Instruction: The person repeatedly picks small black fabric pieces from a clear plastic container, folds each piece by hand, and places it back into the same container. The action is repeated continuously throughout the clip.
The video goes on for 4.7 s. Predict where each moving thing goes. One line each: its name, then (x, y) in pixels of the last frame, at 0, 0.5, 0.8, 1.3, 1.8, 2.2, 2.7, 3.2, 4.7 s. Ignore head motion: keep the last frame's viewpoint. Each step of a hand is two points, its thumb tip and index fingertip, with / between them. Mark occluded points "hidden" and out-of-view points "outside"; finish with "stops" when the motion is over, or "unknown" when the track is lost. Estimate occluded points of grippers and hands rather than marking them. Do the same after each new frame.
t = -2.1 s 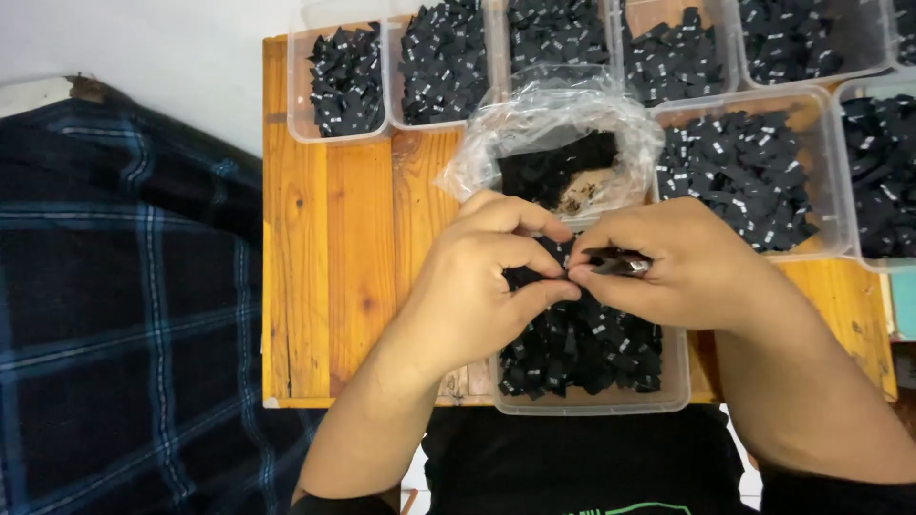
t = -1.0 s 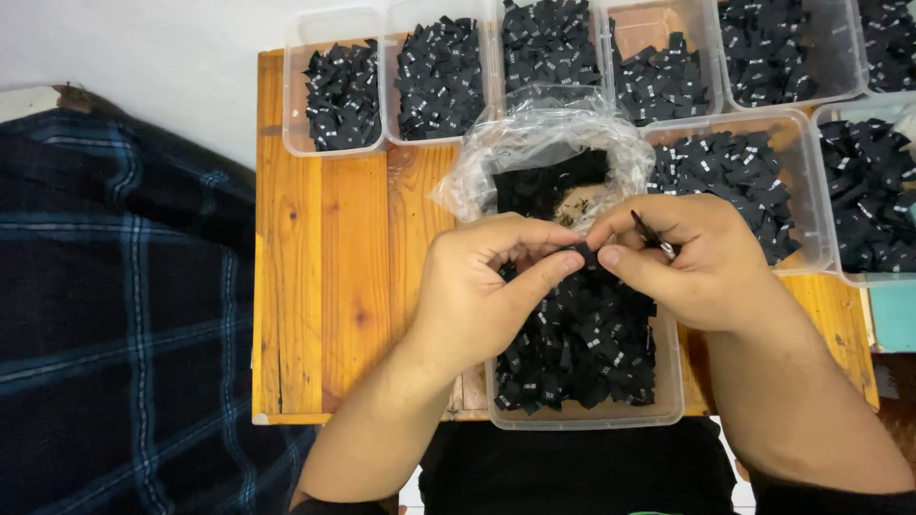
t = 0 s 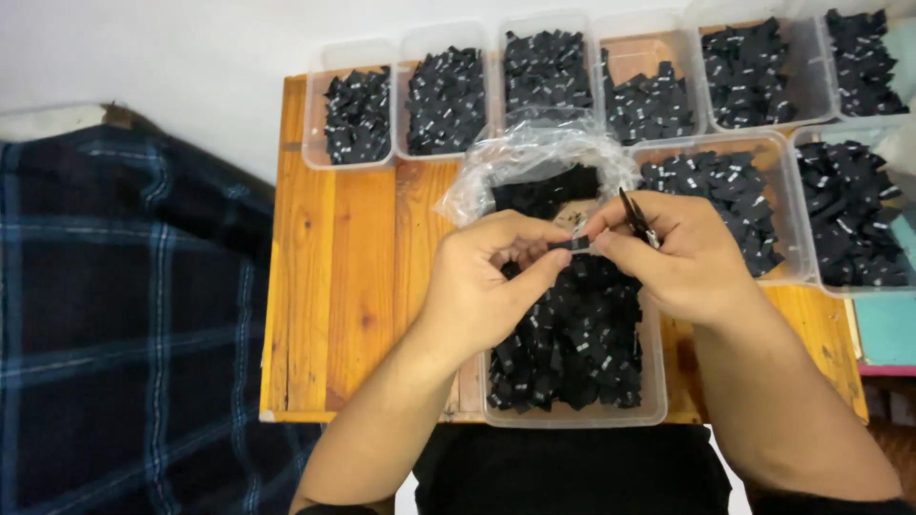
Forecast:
black thread snips: (640, 222) (637, 239) (625, 251) (621, 237) (622, 232) (614, 238) (613, 237) (614, 237) (630, 228)
small black fabric label: (575, 243) (561, 251) (558, 254) (556, 254) (556, 256) (543, 244) (545, 245) (546, 248) (557, 243)
left hand: (564, 254)/(568, 237) (557, 257)/(553, 227) (548, 256)/(545, 216) (548, 261)/(543, 217) (550, 266)/(547, 227) (533, 243)/(535, 217) (535, 249)/(530, 207) (536, 247)/(540, 219) (545, 255)/(539, 226)
right hand: (602, 238)/(591, 239) (581, 254)/(588, 256) (572, 267)/(576, 265) (572, 260)/(575, 258) (569, 252)/(572, 252) (560, 264)/(569, 247) (562, 262)/(567, 248) (569, 255)/(572, 252) (580, 247)/(587, 247)

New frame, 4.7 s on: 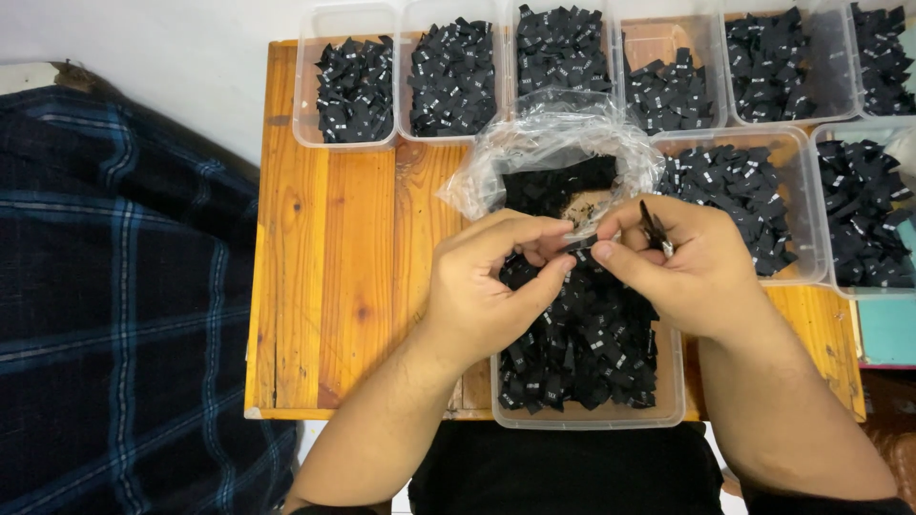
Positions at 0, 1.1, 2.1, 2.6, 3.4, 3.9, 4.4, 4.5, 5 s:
black thread snips: (655, 229) (697, 56) (547, 263) (572, 280) (604, 235) (625, 219) stops
small black fabric label: (581, 245) (619, 70) hidden hidden hidden hidden hidden hidden hidden
left hand: (572, 258)/(569, 227) (479, 219)/(509, 207) (456, 216)/(479, 178) (480, 222)/(507, 196) (559, 268)/(566, 240) (533, 233)/(532, 222) (535, 235)/(536, 227) (535, 234)/(536, 229) (549, 244)/(555, 230)
right hand: (601, 247)/(608, 248) (648, 81)/(652, 93) (546, 276)/(527, 257) (573, 297)/(575, 283) (570, 251)/(568, 255) (577, 245)/(574, 234) (573, 237)/(572, 231) stops

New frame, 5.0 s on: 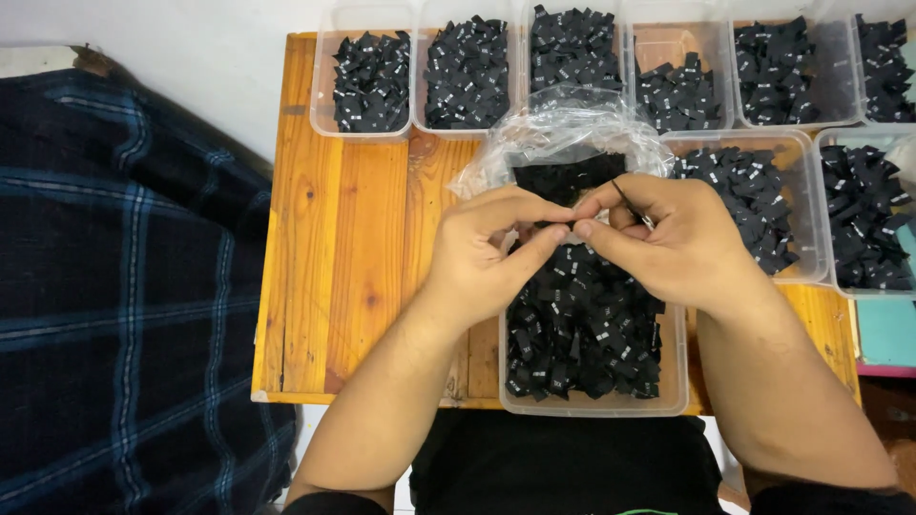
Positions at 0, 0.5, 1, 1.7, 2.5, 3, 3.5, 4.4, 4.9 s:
black thread snips: (633, 206) (644, 197) (587, 217) (588, 232) (589, 229) (594, 225) (588, 234) (583, 234) (590, 229)
small black fabric label: (570, 225) (558, 214) (553, 206) (562, 219) (563, 218) (554, 204) (558, 217) stops
left hand: (565, 228)/(572, 214) (554, 218)/(553, 204) (540, 207)/(540, 193) (552, 211)/(556, 201) (554, 213)/(558, 203) (547, 209)/(547, 183) (548, 220)/(550, 202) stops
right hand: (585, 227)/(584, 222) (593, 214)/(592, 213) (586, 230)/(571, 230) stops

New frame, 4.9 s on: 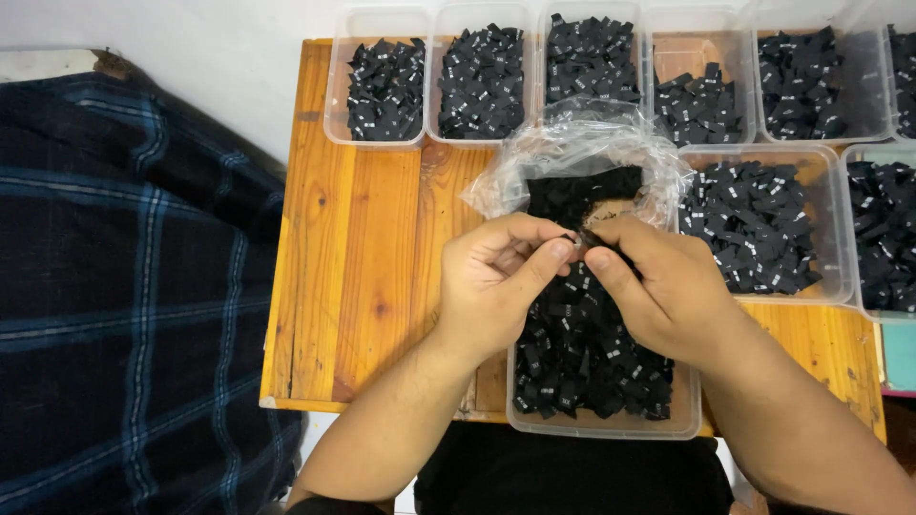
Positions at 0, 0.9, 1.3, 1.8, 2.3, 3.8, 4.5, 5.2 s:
black thread snips: (604, 249) (599, 255) (609, 251) (600, 255) (599, 257) (601, 267) (609, 260) (604, 256)
left hand: (565, 243)/(567, 227) (568, 247)/(571, 238) (571, 249)/(574, 236) (569, 246)/(574, 237) (571, 250)/(577, 238) (574, 250)/(581, 240) (569, 240)/(574, 224) (565, 237)/(570, 226)
right hand: (597, 250)/(582, 247) (586, 257)/(577, 250) (597, 250)/(583, 250) (589, 255)/(579, 256) (588, 258)/(576, 255) (587, 269)/(572, 252) (595, 262)/(584, 252) (583, 254)/(579, 244)

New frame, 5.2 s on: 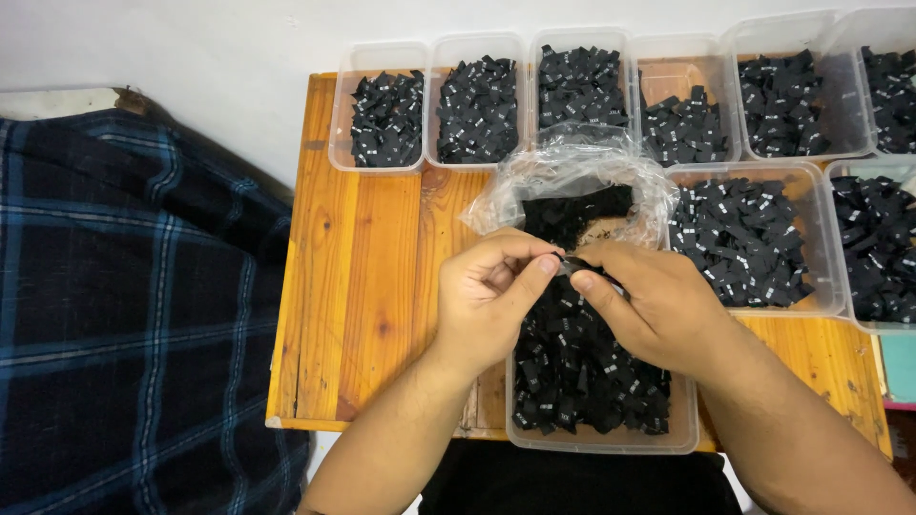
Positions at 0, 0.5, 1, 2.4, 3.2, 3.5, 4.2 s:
black thread snips: (594, 273) (594, 271) (592, 274) (590, 277) (628, 257) (628, 262) (682, 158)
small black fabric label: (561, 262) (563, 260) (566, 262) (565, 267) (561, 253) (571, 266) (609, 167)
left hand: (554, 256)/(558, 245) (558, 259)/(561, 245) (567, 266)/(570, 251) (563, 267)/(570, 259) (557, 259)/(561, 233) (572, 271)/(570, 231) (524, 269)/(527, 306)
right hand: (573, 272)/(571, 262) (575, 271)/(572, 261) (579, 274)/(567, 265) (576, 274)/(565, 268) (589, 263)/(587, 242) (586, 264)/(583, 262) (639, 162)/(636, 182)

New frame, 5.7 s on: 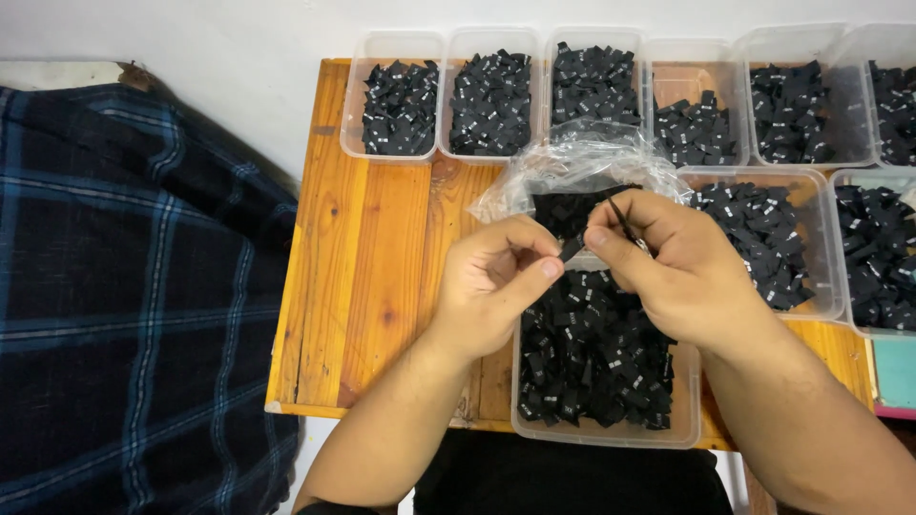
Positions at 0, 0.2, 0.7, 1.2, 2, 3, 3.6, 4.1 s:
black thread snips: (628, 229) (619, 233) (617, 226) (602, 239) (597, 258) (597, 256) (591, 259) (611, 262)
left hand: (558, 259)/(559, 259) (556, 266)/(555, 267) (554, 269)/(544, 250) (566, 271)/(566, 262) (557, 247)/(559, 238) (565, 251)/(562, 242) (561, 248)/(561, 242) (555, 242)/(558, 232)
right hand: (591, 230)/(600, 251) (585, 238)/(596, 257) (588, 236)/(601, 257) (579, 253)/(567, 253) (585, 271)/(585, 267) (587, 268)/(577, 264) (584, 269)/(574, 283) (594, 271)/(583, 253)

